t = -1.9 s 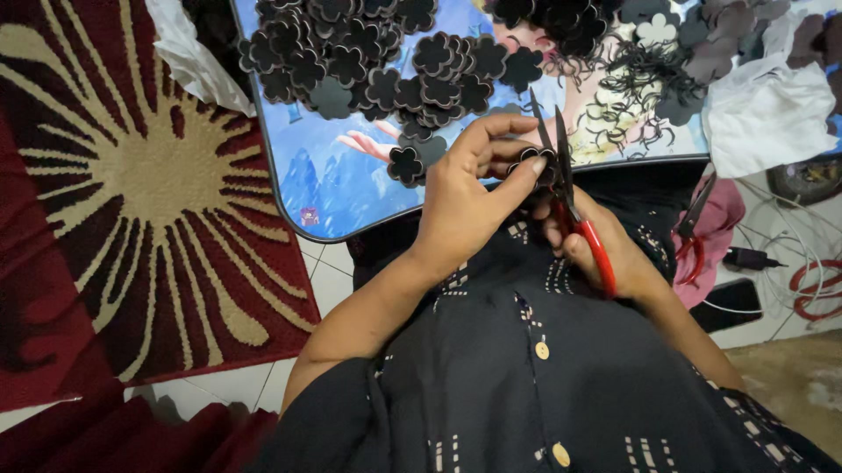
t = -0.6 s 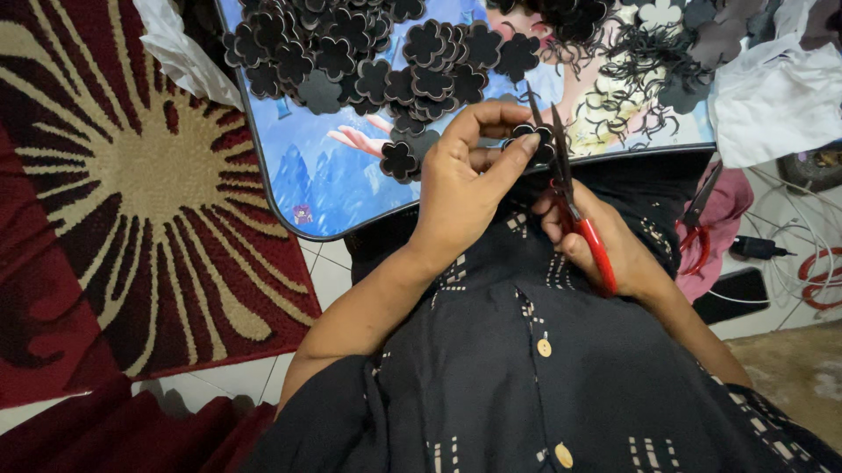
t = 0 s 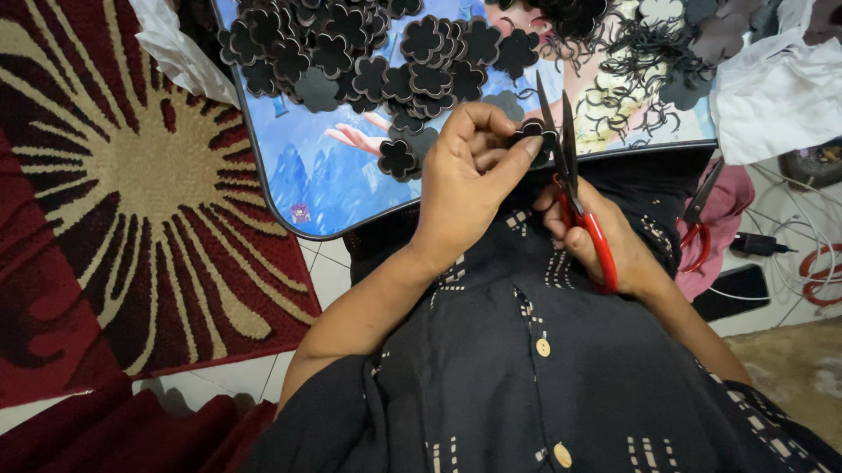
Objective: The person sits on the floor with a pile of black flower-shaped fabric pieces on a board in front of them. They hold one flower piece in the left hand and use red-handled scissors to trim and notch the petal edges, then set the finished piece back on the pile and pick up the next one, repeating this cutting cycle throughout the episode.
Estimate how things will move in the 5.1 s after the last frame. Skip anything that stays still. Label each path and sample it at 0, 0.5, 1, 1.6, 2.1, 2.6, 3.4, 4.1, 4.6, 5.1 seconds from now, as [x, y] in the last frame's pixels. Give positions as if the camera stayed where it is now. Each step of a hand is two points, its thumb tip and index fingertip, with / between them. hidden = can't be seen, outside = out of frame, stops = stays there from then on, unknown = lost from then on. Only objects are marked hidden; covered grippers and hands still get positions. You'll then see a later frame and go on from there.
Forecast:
left hand: [531, 144]/[511, 126] [534, 150]/[515, 129] [534, 145]/[516, 121] [530, 149]/[529, 101] [534, 154]/[523, 123] [536, 153]/[526, 119] [540, 152]/[530, 108] [530, 148]/[507, 96] [530, 145]/[505, 90] [527, 143]/[508, 99]
right hand: [568, 236]/[541, 203] [572, 234]/[553, 211] [568, 232]/[557, 218] [570, 236]/[546, 206] [568, 239]/[545, 201] [569, 237]/[546, 203] [570, 235]/[554, 210] [565, 233]/[558, 217] stops

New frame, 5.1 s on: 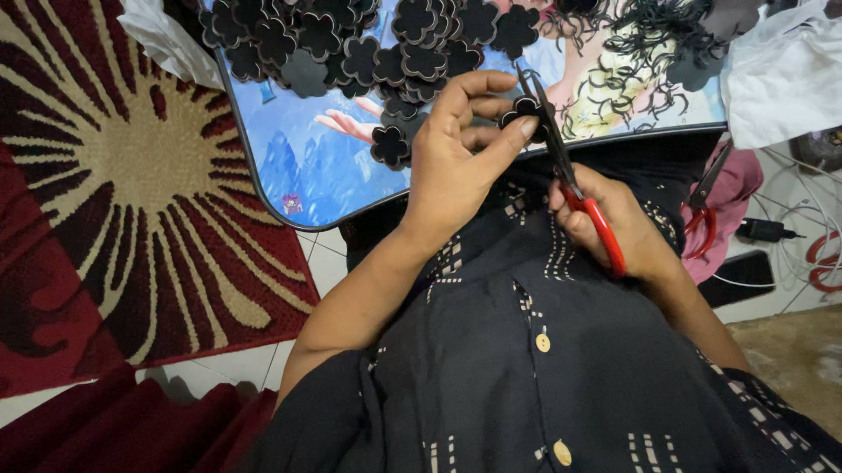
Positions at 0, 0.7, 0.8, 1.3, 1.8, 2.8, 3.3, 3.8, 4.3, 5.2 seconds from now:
red-handled scissors: [567, 172] [582, 178] stops
black flower-shaped fabric piece: [522, 120] [554, 144] [554, 143] [553, 149] [560, 146] [554, 149] [547, 148] [539, 142] [527, 131] [541, 136]
left hand: [527, 128]/[507, 81] [554, 150]/[551, 122] [555, 151]/[552, 125] [555, 157]/[550, 131] [563, 155]/[557, 130] [555, 158]/[552, 131] [549, 154]/[544, 124] [540, 147]/[537, 118] [531, 133]/[525, 101] [546, 145]/[535, 107]
right hand: [568, 220]/[558, 208] [589, 225]/[543, 174] [588, 223]/[544, 170] [590, 228]/[542, 177] [588, 221]/[544, 165] [584, 224]/[546, 163] [580, 220]/[555, 197] [578, 222]/[559, 202] [574, 224]/[564, 212] [579, 222]/[548, 186]

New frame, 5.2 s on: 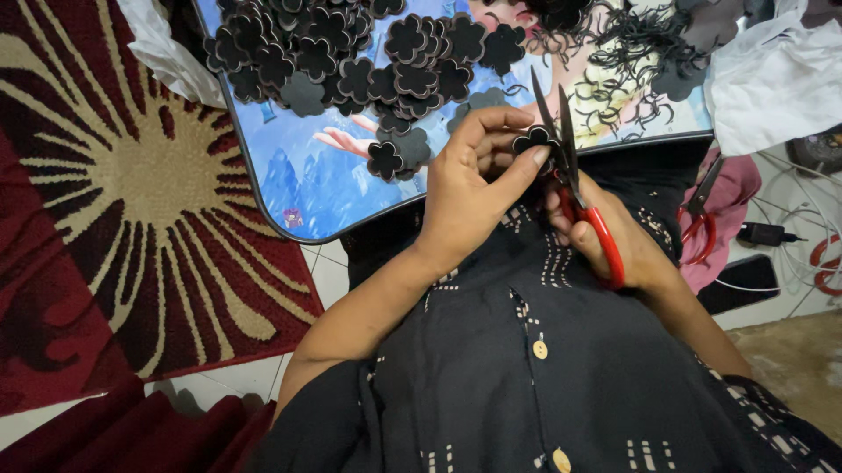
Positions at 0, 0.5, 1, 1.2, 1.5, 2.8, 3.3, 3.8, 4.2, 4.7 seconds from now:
black flower-shaped fabric piece: [534, 147] [529, 145] [522, 142] [519, 141] [513, 136] [546, 157] [544, 155] [537, 150] [524, 144] [532, 148]
left hand: [540, 156]/[528, 119] [531, 152]/[518, 111] [525, 149]/[508, 107] [523, 148]/[506, 106] [518, 141]/[501, 105] [547, 163]/[543, 134] [543, 161]/[536, 131] [538, 155]/[535, 126] [529, 144]/[523, 113] [542, 153]/[533, 114]
right hand: [574, 230]/[545, 194] [575, 234]/[556, 214] [569, 235]/[563, 221] [569, 237]/[566, 224] [565, 233]/[569, 225] [573, 228]/[549, 202] [574, 231]/[558, 208] [572, 229]/[565, 214] [573, 230]/[567, 219] [572, 230]/[548, 197]

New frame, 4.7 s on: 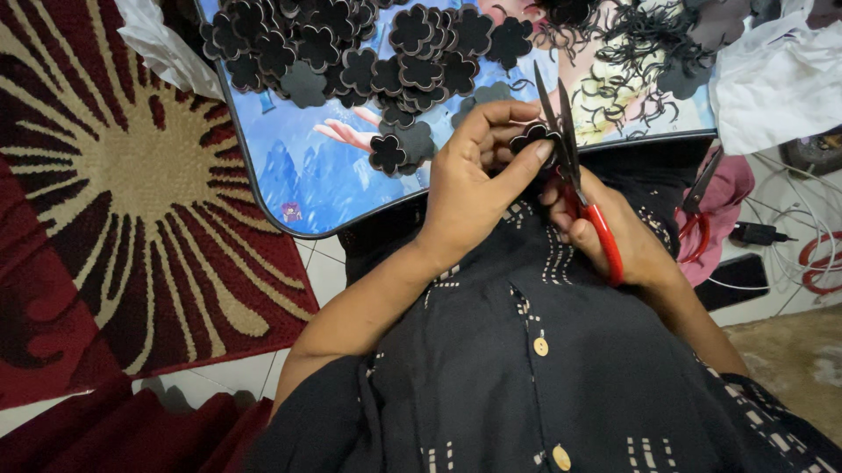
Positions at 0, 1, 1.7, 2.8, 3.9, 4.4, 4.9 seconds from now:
red-handled scissors: [574, 184] [570, 183] [566, 185] [571, 186] [578, 186] [610, 170] [567, 188]
black flower-shaped fabric piece: [534, 145] [527, 137] [519, 130] [527, 131] [547, 151] [546, 153] [532, 146]
left hand: [544, 150]/[535, 110] [533, 145]/[519, 101] [520, 134]/[503, 91] [523, 133]/[510, 110] [544, 153]/[542, 129] [543, 156]/[540, 131] [527, 147]/[525, 117]
right hand: [573, 227]/[547, 194] [571, 229]/[563, 216] [569, 232]/[568, 223] [579, 234]/[549, 203] [586, 229]/[551, 203] [634, 209]/[567, 175] [570, 234]/[538, 177]

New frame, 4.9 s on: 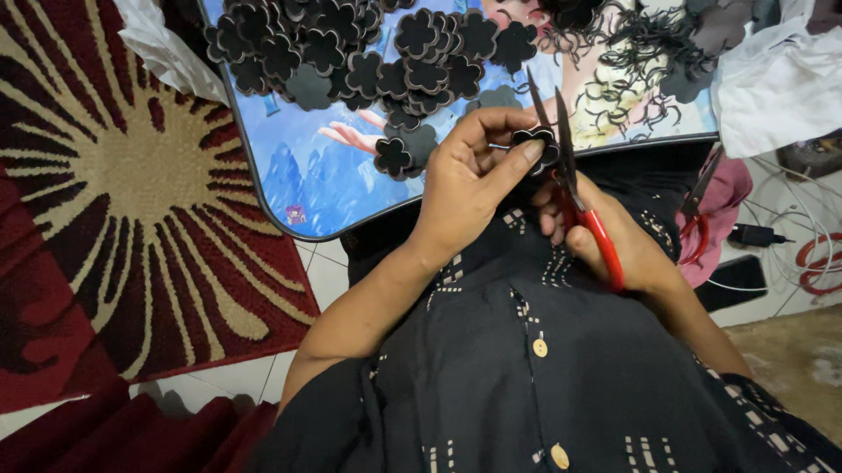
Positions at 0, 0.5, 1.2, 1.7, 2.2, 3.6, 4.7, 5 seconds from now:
black flower-shaped fabric piece: [534, 148] [528, 145] [528, 149] [532, 151] [529, 147] [512, 135] [543, 157] [544, 157]
left hand: [530, 150]/[527, 120] [531, 151]/[534, 128] [538, 153]/[523, 110] [541, 155]/[528, 111] [539, 155]/[524, 107] [515, 140]/[495, 90] [546, 161]/[537, 132] [547, 161]/[539, 134]
right hand: [573, 236]/[540, 180] [589, 221]/[545, 193] [575, 234]/[545, 186] [577, 233]/[547, 198] [571, 231]/[557, 210] [563, 237]/[569, 230] [578, 229]/[541, 199] [576, 230]/[545, 205]

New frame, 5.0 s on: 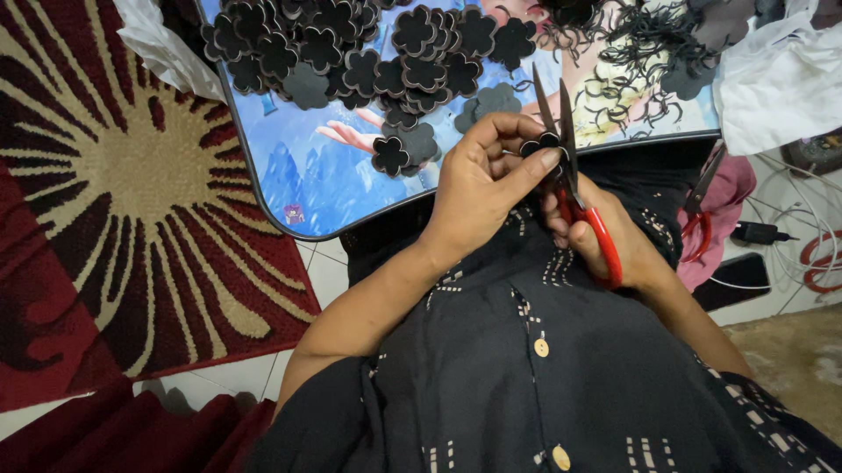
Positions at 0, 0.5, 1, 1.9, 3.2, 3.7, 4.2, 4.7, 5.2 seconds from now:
black flower-shaped fabric piece: [543, 155] [522, 141] [523, 140] [520, 137] [542, 150] [545, 153] [544, 153] [536, 151] [524, 139]
left hand: [547, 159]/[539, 132] [533, 142]/[522, 109] [529, 150]/[515, 109] [525, 144]/[513, 116] [544, 158]/[538, 136] [547, 160]/[542, 140] [545, 158]/[541, 136] [538, 156]/[536, 133] [526, 143]/[520, 120]
right hand: [576, 228]/[545, 203] [588, 217]/[554, 202] [567, 230]/[541, 199] [563, 230]/[552, 210] [572, 224]/[544, 198] [575, 228]/[549, 202] [574, 228]/[556, 210] [569, 227]/[561, 213] [585, 225]/[556, 200]

